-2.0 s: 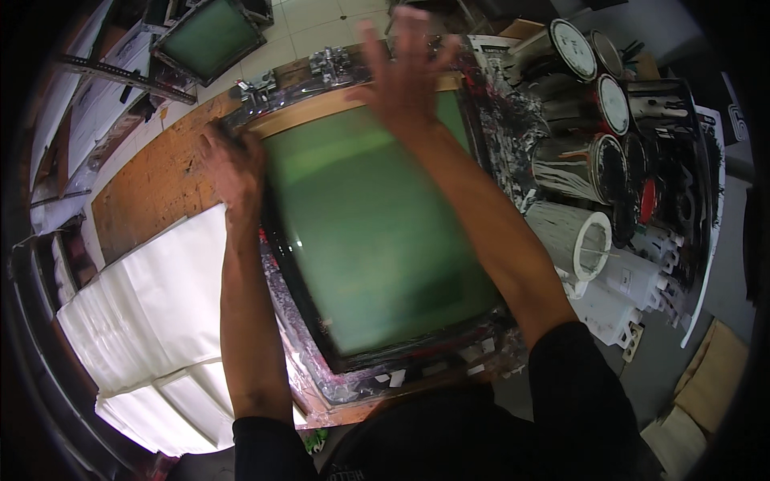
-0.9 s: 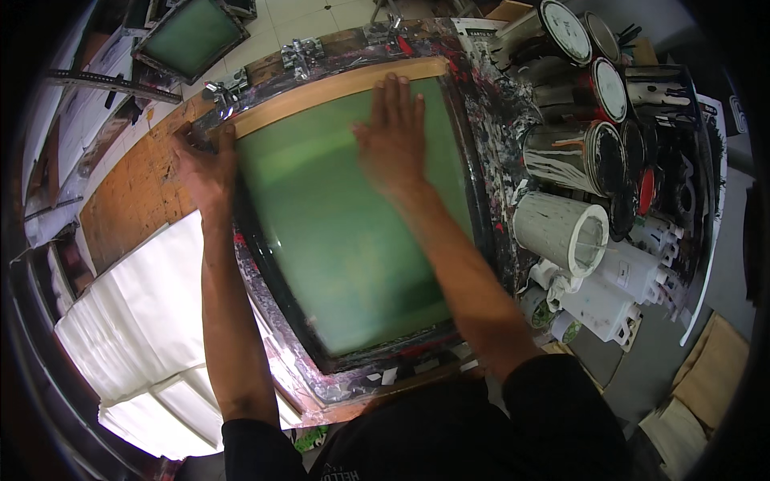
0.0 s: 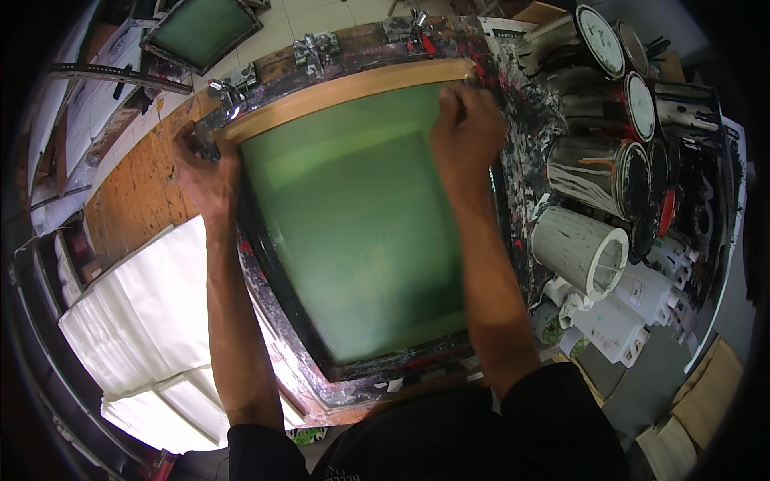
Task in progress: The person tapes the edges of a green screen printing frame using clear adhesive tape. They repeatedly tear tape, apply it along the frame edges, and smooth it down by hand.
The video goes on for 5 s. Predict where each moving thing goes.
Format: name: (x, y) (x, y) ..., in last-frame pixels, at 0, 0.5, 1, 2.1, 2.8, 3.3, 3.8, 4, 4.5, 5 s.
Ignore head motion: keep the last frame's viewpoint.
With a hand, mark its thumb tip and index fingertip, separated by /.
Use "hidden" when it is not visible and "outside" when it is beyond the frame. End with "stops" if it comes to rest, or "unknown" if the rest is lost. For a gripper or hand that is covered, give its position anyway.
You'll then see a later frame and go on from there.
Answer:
left hand: (223, 130)/(191, 127) (222, 130)/(196, 124) (228, 127)/(203, 120) (216, 137)/(175, 130) (404, 125)/(397, 82) (262, 144)/(230, 122) (226, 139)/(185, 139) (278, 158)/(264, 153) (337, 187)/(334, 181) (368, 151)/(361, 137)
right hand: (443, 96)/(444, 92) (442, 80)/(469, 77) (472, 63)/(492, 44) outside (423, 68)/(480, 10) (474, 58)/(511, 37) (438, 93)/(436, 84) (480, 87)/(476, 83) (404, 68)/(417, 72) outside

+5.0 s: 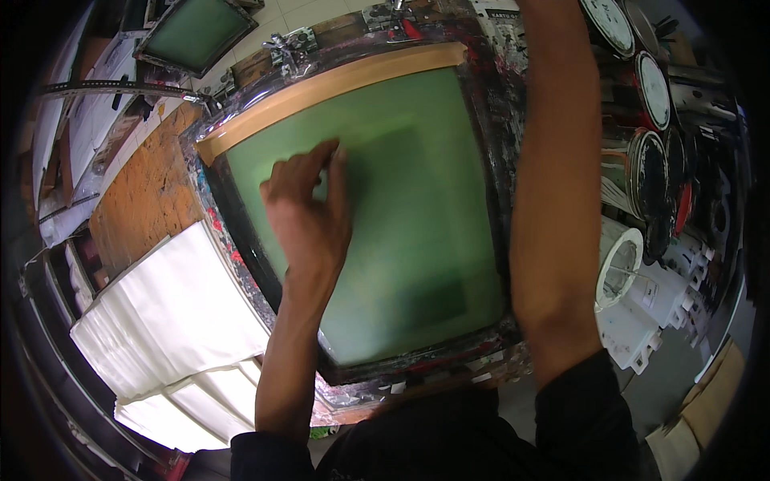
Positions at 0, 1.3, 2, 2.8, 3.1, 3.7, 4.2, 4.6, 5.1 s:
left hand: (344, 156)/(335, 141) (162, 232)/(177, 232) (224, 235)/(219, 239) (230, 231)/(220, 235) (233, 230)/(222, 232) (353, 108)/(344, 88) (350, 95)/(349, 97) (356, 91)/(355, 91) (369, 104)/(366, 108)

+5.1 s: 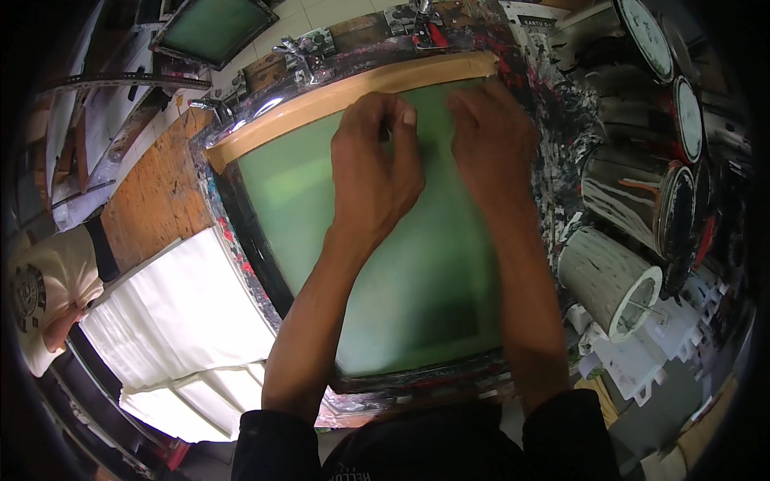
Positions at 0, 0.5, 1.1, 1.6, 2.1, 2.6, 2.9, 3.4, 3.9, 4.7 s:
left hand: (401, 113)/(397, 116) (95, 64)/(66, 70) (232, 145)/(188, 133) (230, 139)/(201, 135) (234, 141)/(207, 135) (248, 152)/(197, 140) (249, 154)/(198, 142) (251, 150)/(197, 139) (252, 147)/(197, 138) (256, 138)/(197, 138)
right hand: (455, 106)/(453, 100) outside (413, 69)/outside (288, 107)/(224, 64) (283, 110)/(226, 61) (310, 155)/(286, 138) (326, 120)/(317, 113) (325, 113)/(328, 112) (328, 114)/(322, 109) (349, 136)/(316, 120)

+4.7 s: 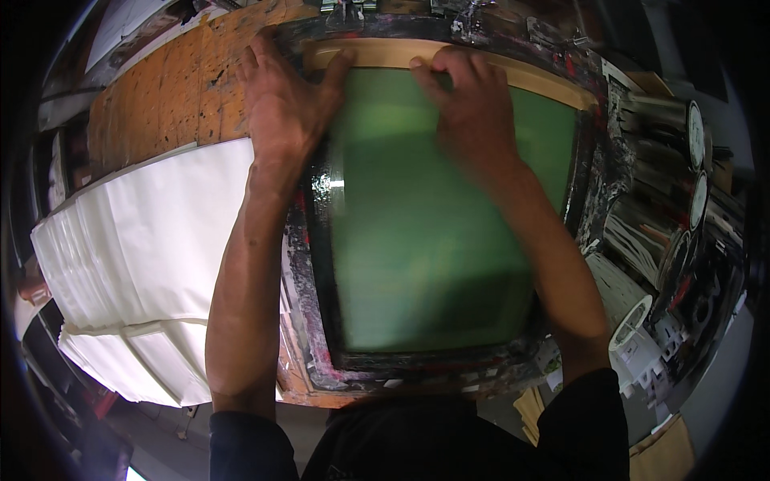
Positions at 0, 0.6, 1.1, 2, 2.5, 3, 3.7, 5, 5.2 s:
roll of clear tape with green core: hidden hidden hidden hidden hidden hidden hidden (569, 386) (560, 370)
left hand: (345, 61)/(271, 34) (334, 63)/(264, 34) (298, 59)/(261, 36) (298, 57)/(263, 39) (317, 70)/(274, 42) (343, 68)/(273, 40) (313, 54)/(263, 35) (288, 33)/(225, 10) (331, 120)/(220, 67)
right hand: (443, 101)/(422, 72) (430, 106)/(413, 79) (449, 108)/(476, 74) (507, 99)/(537, 86) (425, 107)/(436, 76) (390, 100)/(398, 76) (438, 99)/(454, 78) (533, 385)/(549, 384) (539, 371)/(552, 368)

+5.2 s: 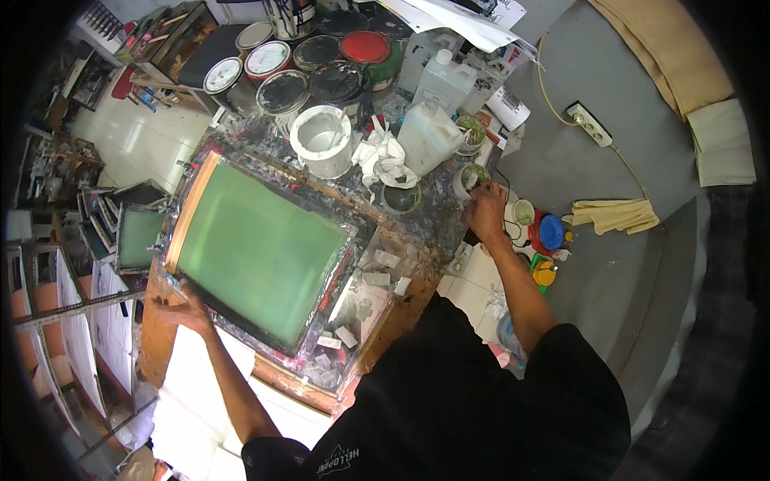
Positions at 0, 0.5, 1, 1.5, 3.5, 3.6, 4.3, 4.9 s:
roll of clear tape with green core: (472, 180) (377, 273) (260, 278) (198, 250) (500, 351) (502, 352) (481, 357) (488, 366)
left hand: (183, 277)/(152, 298) (382, 302)/(320, 265) (263, 297)/(263, 295) (200, 269)/(200, 269) (336, 324)/(326, 325) (341, 322)/(332, 322) (473, 358)/(446, 355) (473, 364)/(467, 362)
right hand: (469, 205)/(469, 189) (395, 298)/(388, 278) (290, 297)/(281, 282) (222, 251)/(210, 241) (503, 340)/(502, 339) (503, 341)/(502, 340) (483, 354)/(483, 349) (434, 266)/(432, 258)

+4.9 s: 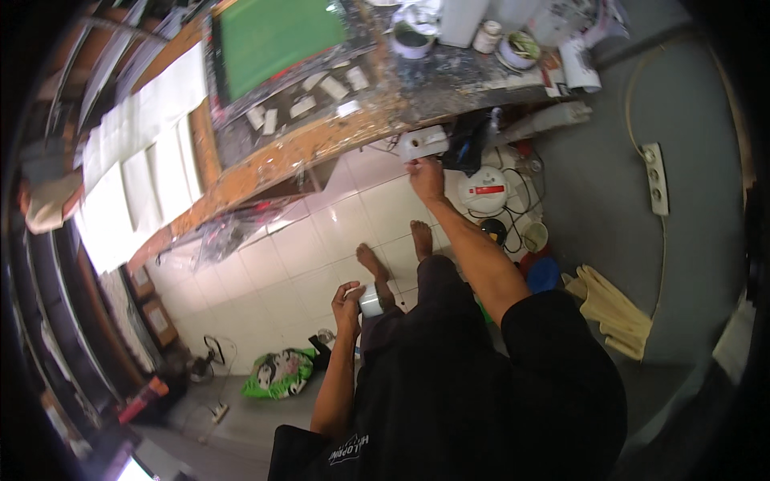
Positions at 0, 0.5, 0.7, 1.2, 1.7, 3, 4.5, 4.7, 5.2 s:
roll of clear tape with green core: (371, 301) (373, 301) (370, 304) (369, 304) (370, 306) (464, 247) (501, 84) stops
red utility knife: hidden (453, 211) (418, 263) (378, 279) (438, 274) hidden hidden hidden hidden
strip of clear tape: hidden hidden hidden (356, 231) (353, 219) hidden (336, 197) (340, 200) (349, 211)
left hand: (362, 288)/(359, 282) (364, 282)/(365, 283) (363, 280)/(365, 281) (364, 279)/(364, 281) (368, 285)/(361, 284) (430, 218)/(416, 219) (356, 233)/(355, 223) (354, 229)/(356, 223) (314, 191)/(352, 196)
right hand: (410, 164)/(415, 157) (467, 220)/(467, 214) (431, 276)/(428, 269) (381, 289)/(398, 274) (434, 277)/(445, 272) (425, 252)/(438, 256) (386, 257)/(382, 250) (385, 259)/(381, 253) (385, 269)/(396, 270)

